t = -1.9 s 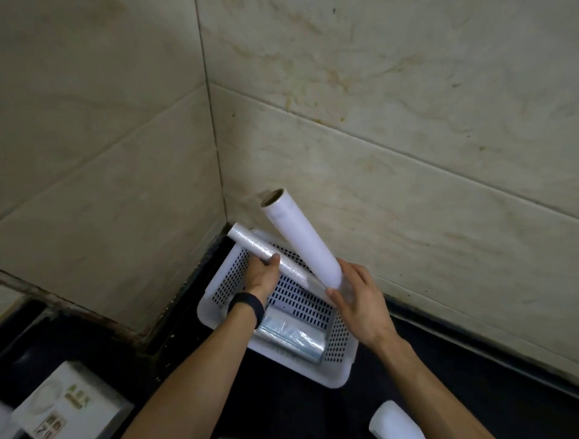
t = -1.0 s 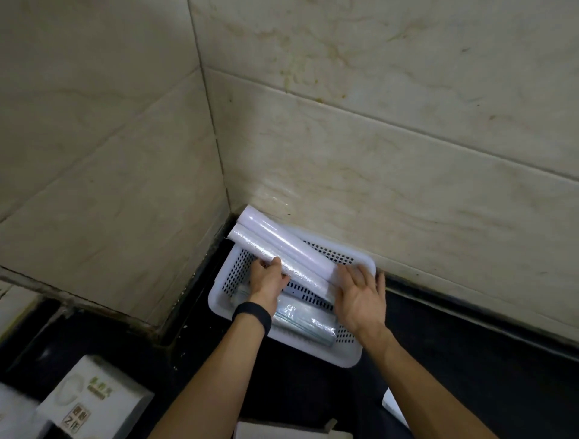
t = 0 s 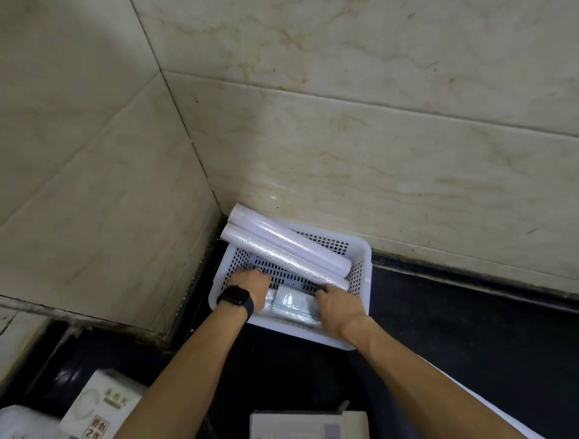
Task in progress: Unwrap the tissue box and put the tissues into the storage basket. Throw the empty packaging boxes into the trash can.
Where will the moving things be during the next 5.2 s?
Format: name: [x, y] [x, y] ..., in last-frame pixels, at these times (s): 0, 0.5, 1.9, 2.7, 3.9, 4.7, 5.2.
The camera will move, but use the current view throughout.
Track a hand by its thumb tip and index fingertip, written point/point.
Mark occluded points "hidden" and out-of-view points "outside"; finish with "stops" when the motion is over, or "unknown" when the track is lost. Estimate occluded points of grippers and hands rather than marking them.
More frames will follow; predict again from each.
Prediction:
folded bundle of clear zip bags: [298, 305] [309, 282] [272, 303] [278, 306] [271, 299] stops
soft white tissue pack: [27, 426] [27, 426] [27, 426] [27, 426] outside outside [27, 367]
boxy tissue pack with green lettering: [102, 407] [102, 407] [102, 407] [102, 407] [95, 426] [59, 354] [100, 361]
left hand: [253, 291]/[262, 286] [252, 297]/[257, 299] [255, 287]/[261, 288] [267, 295]/[276, 274] outside outside [34, 417]/[29, 383]
right hand: [325, 311]/[321, 299] [327, 296]/[327, 280] [341, 320]/[346, 295] [343, 316]/[347, 286] outside/[103, 413] [77, 384]/[80, 340] outside/[158, 390]

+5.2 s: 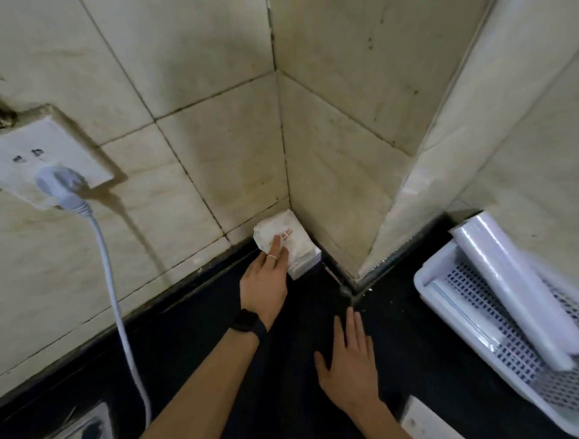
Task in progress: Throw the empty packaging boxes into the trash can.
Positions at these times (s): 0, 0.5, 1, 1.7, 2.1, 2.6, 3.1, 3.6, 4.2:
small white and purple carton: [432, 423] [432, 423] [432, 423] outside outside outside outside hidden hidden
left hand: [277, 271]/[281, 248] [299, 271]/[289, 250] [319, 356]/[320, 320] outside outside outside unknown
right hand: [315, 350]/[337, 314] [318, 370]/[342, 333] [361, 409]/[370, 364] outside outside outside unknown

